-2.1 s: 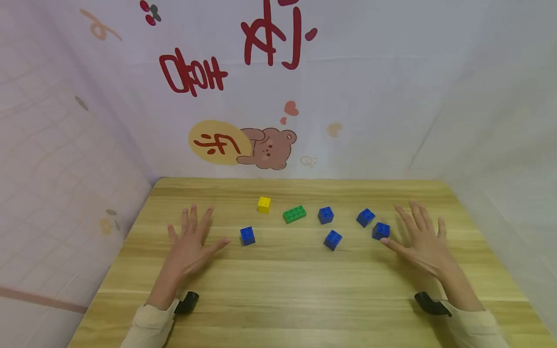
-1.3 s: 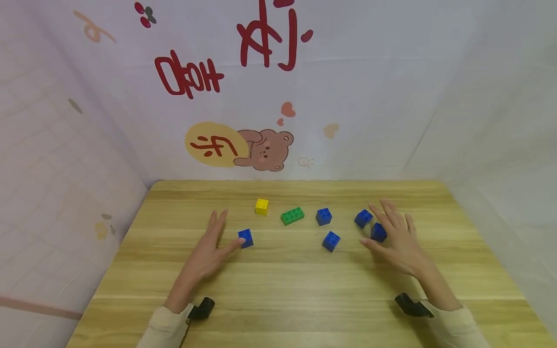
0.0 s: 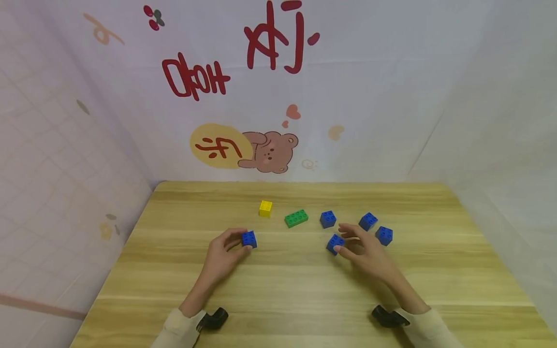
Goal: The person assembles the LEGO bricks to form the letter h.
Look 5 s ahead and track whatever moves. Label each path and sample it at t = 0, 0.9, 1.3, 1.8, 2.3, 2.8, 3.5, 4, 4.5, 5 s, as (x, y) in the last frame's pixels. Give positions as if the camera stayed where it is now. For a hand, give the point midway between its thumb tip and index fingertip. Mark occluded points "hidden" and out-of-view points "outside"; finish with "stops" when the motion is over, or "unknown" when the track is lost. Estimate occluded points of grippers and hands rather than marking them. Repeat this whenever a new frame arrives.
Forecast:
blue square brick: (249, 239) (254, 239) (257, 239) (261, 239) (267, 237) (274, 238) (283, 237) (290, 231) (295, 224) (303, 224)
blue square brick: (334, 244) (334, 244) (333, 243) (328, 241) (323, 239) (319, 239) (311, 238) (307, 234) stops
left hand: (247, 241) (252, 241) (256, 241) (259, 241) (265, 240) (273, 240) (282, 239) (289, 233) (295, 225) (302, 223)
right hand: (339, 238) (330, 245) (330, 244) (325, 243) (321, 242) (317, 242) (308, 239) (305, 236) stops

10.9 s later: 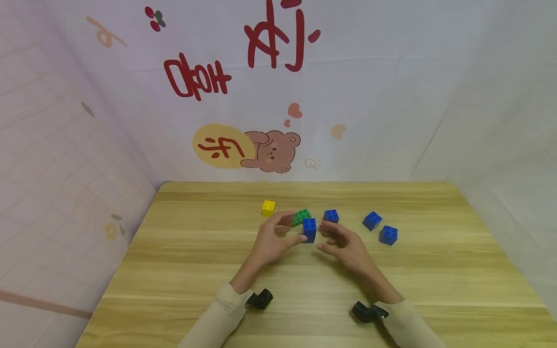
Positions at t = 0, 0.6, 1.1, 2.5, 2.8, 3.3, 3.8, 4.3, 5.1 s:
left hand: (300, 226) (290, 224) (282, 220) (267, 209) (267, 208) (269, 206) (268, 206) (267, 209) (269, 212)
right hand: (321, 235) (334, 236) (345, 233) (384, 226) (390, 226) (393, 230) (392, 233) (390, 235) (386, 237)

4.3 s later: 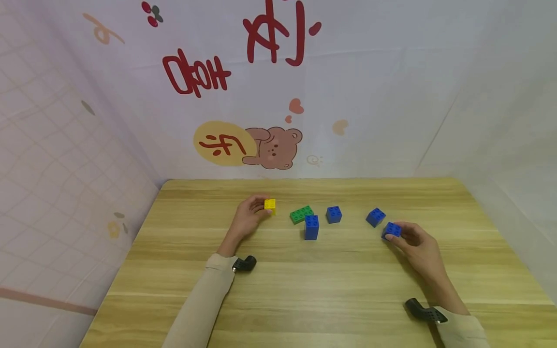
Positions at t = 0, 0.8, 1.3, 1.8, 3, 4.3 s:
yellow square brick: (270, 206) (271, 208) (272, 211) (274, 216) (277, 221) (281, 224)
blue square brick: (392, 231) (388, 234) (382, 236) (376, 239) (362, 243) (346, 246)
left hand: (269, 206) (271, 209) (272, 213) (273, 218) (276, 222) (280, 226)
right hand: (394, 232) (390, 235) (383, 238) (376, 241) (363, 246) (344, 250)

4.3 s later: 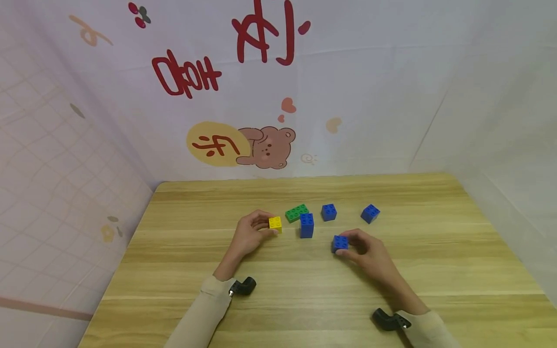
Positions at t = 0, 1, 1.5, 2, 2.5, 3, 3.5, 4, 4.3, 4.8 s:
yellow square brick: (275, 223) (280, 228) (283, 233) (286, 238) (289, 243) (294, 247) (298, 249) (298, 250) (298, 252) hidden
blue square brick: (340, 244) (329, 247) (324, 248) (318, 250) (314, 251) (313, 249) (311, 246) (308, 243) (305, 244) (303, 243)
left hand: (275, 226) (281, 231) (285, 235) (287, 240) (290, 246) (296, 250) (299, 253) (303, 253) stops
right hand: (339, 247) (328, 250) (323, 252) (317, 253) (312, 255) (311, 253) (309, 250) (307, 247) (303, 247) (302, 247)

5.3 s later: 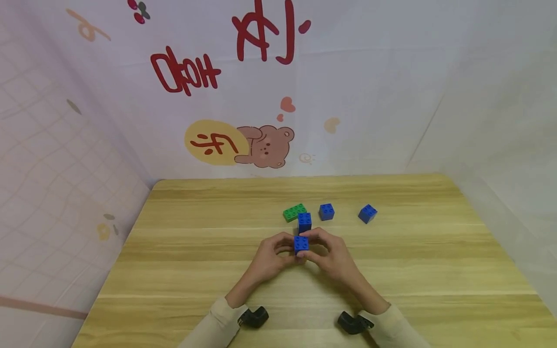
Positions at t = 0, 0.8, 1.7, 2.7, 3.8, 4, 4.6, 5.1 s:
left hand: (302, 253) (303, 252) (295, 249) (282, 224) (293, 217) (292, 217) (291, 219) (287, 222)
right hand: (300, 248) (300, 247) (311, 239) (312, 229) (302, 228) stops

